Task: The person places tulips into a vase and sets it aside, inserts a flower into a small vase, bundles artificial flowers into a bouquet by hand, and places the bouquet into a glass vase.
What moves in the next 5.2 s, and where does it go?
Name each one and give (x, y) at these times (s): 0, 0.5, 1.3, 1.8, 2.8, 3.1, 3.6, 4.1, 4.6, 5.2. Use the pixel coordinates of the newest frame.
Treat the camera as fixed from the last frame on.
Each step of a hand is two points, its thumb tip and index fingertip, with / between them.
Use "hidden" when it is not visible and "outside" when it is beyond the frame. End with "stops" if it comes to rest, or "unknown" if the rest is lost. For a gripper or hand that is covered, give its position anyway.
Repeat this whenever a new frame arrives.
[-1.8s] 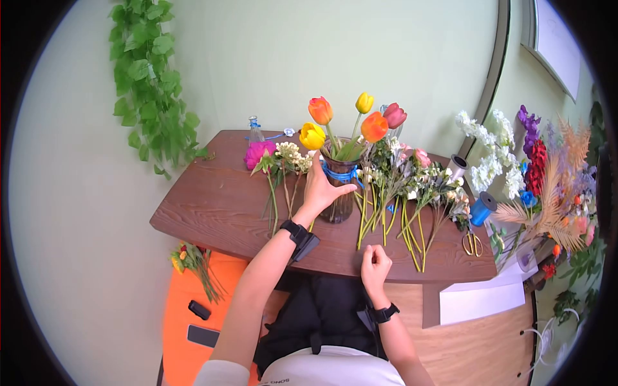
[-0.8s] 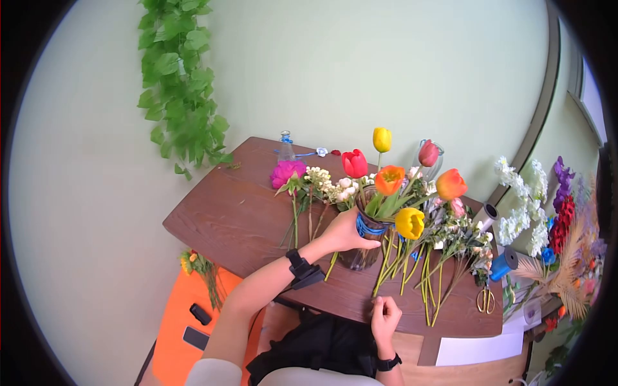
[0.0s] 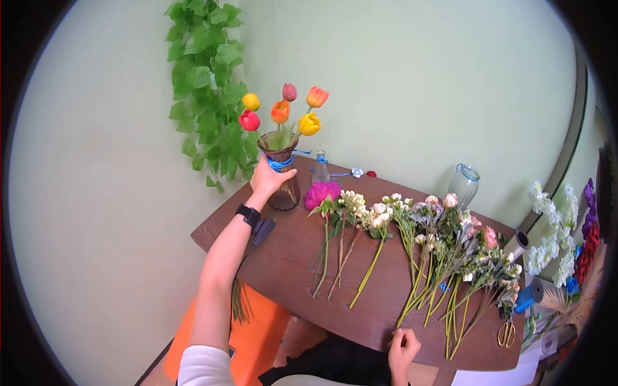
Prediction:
brown glass vase of tulips: (281, 177) (281, 171) (287, 164) stops
left hand: (295, 172)/(270, 152) (295, 164)/(268, 155) (298, 157)/(275, 151) (294, 161)/(269, 150) (341, 226)/(335, 230) (348, 213)/(343, 215) (352, 236)/(345, 213) (369, 289)/(356, 264) unknown

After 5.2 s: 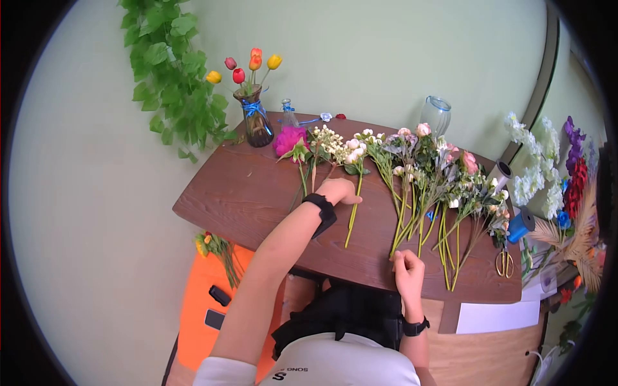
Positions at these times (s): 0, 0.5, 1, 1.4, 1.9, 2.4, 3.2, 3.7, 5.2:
small clear glass vase with blue ribbon: (289, 117) (289, 117) (289, 117) (289, 117) (293, 119) (335, 94) (384, 186) (380, 192) (379, 194)
cream blossom sprig with brown stem: (325, 141) (325, 141) (325, 141) (325, 141) (325, 141) (325, 141) (325, 141) (325, 141) (383, 152)
left hand: (359, 201)/(344, 196) (333, 165)/(324, 168) (309, 140)/(308, 144) (291, 112)/(279, 107) (295, 109)/(288, 107) (333, 77)/(328, 71) (393, 172)/(388, 164) (390, 179)/(387, 171) (362, 182)/(359, 182)
right hand: (398, 253)/(396, 261) (393, 192)/(388, 198) (386, 182)/(380, 189) (381, 190)/(376, 195) (383, 190)/(378, 192) (385, 189)/(380, 192) (396, 182)/(388, 183) (406, 180)/(393, 177) (403, 181)/(393, 180)

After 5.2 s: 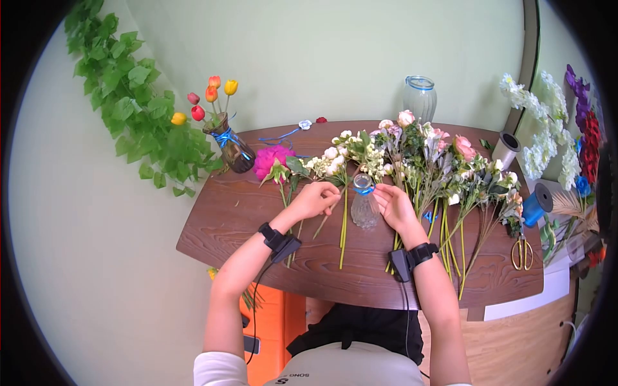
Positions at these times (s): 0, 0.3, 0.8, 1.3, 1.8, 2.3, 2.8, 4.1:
large magenta peony: (273, 162) (273, 162) (274, 162) (273, 160) (273, 159) (269, 124) (332, 94) outside
thin green stem with leaf: (294, 167) (294, 167) (294, 167) (295, 166) (292, 157) (269, 109) (334, 81) (499, 117)
left hand: (339, 198)/(338, 197) (298, 188)/(287, 188) (289, 202)/(282, 204) (280, 194)/(277, 198) (278, 194)/(272, 195) (277, 168)/(275, 171) (325, 168)/(325, 168) (303, 67)/(326, 74)
right hand: (388, 186)/(378, 186) (388, 186)/(377, 186) (388, 186)/(378, 186) (389, 186)/(377, 186) (389, 187)/(378, 186) (389, 186)/(379, 186) (421, 164)/(407, 161) (452, 174)/(439, 178)

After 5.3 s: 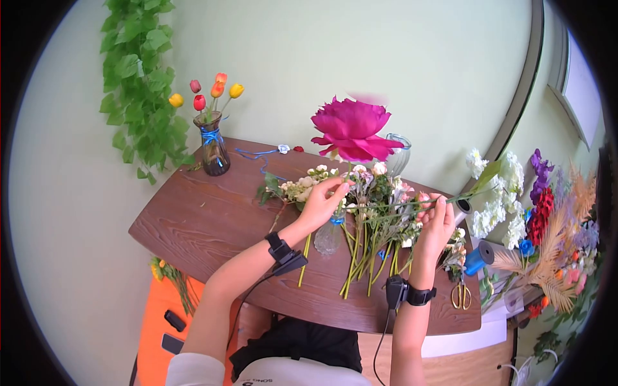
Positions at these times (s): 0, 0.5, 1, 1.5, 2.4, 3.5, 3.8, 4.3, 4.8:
large magenta peony: (352, 129) (351, 133) (355, 135) (357, 133) (368, 130) (400, 151) (399, 150) (373, 136) (368, 137)
thin green stem with leaf: (489, 174) (414, 151) (392, 166) (450, 163) (305, 174) (339, 160) (316, 169) (313, 172) (317, 168)
left hand: (346, 186)/(350, 184) (346, 190)/(350, 188) (347, 199)/(350, 194) (346, 197)/(349, 193) (333, 204)/(342, 195) (335, 201)/(336, 200) stops
right hand: (444, 198)/(432, 196) (384, 185)/(378, 192) (358, 197)/(360, 210) (400, 193)/(392, 193) (329, 205)/(328, 199) (348, 204)/(353, 202) (366, 185)/(375, 188) (357, 180)/(355, 179) (357, 183)/(353, 182)

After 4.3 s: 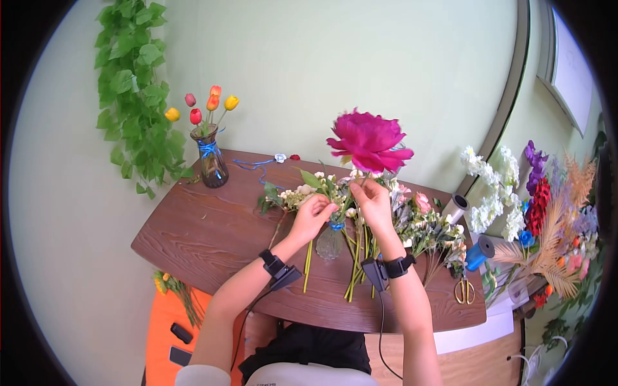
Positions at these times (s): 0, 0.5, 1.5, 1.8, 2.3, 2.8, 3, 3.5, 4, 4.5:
large magenta peony: (368, 141) (363, 143) (345, 147) (354, 146) (348, 146) (345, 147) (338, 149) (361, 144) stops
thin green stem with leaf: (311, 179) (314, 175) (314, 181) (314, 183) (312, 177) (311, 176) (310, 180) (320, 170) (313, 175) (312, 176)
left hand: (333, 206)/(330, 205) (334, 207)/(332, 204) (341, 206)/(341, 203) (342, 207)/(341, 204) (341, 208)/(340, 202) (340, 212)/(338, 203) (339, 213)/(337, 206) (339, 211)/(342, 207) (340, 213)/(342, 211) (341, 214)/(341, 212)
right hand: (354, 185)/(353, 184) (355, 188)/(351, 187) (355, 191)/(353, 190) (355, 193)/(354, 190) (352, 196)/(352, 192) (353, 199)/(353, 196) (353, 201)/(353, 197) (347, 201)/(348, 193) (347, 203)/(347, 200) (347, 204)/(349, 201)

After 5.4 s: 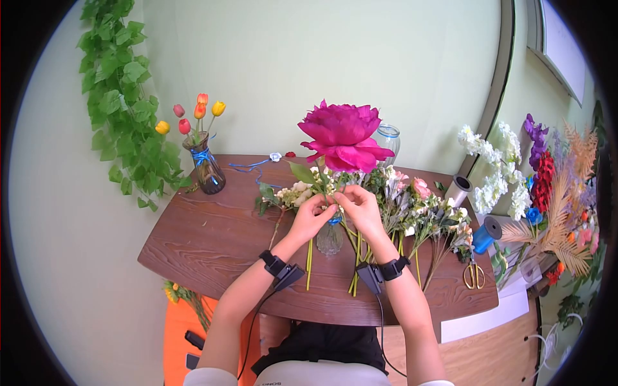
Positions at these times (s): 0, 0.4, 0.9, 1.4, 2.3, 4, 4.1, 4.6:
small clear glass vase with blue ribbon: (330, 235) (330, 235) (330, 235) (332, 236) (323, 233) (271, 164) stops
large magenta peony: (343, 136) (338, 139) (335, 138) (335, 138) (299, 137) (249, 110) (245, 110) (238, 112)
thin green stem with leaf: (301, 172) (302, 173) (301, 174) (301, 173) hidden (282, 122) (281, 121) (278, 119)
left hand: (335, 208)/(335, 203) (335, 208)/(334, 206) (337, 212)/(335, 202) (344, 229)/(334, 206) (333, 208)/(327, 204) (277, 144)/(271, 145) (276, 145)/(270, 145) (277, 152)/(269, 149)
right hand: (339, 195)/(339, 195) (337, 199)/(338, 195) (344, 204)/(346, 198) (393, 254)/(393, 245) (434, 280)/(428, 280) (395, 288)/(392, 292) stops

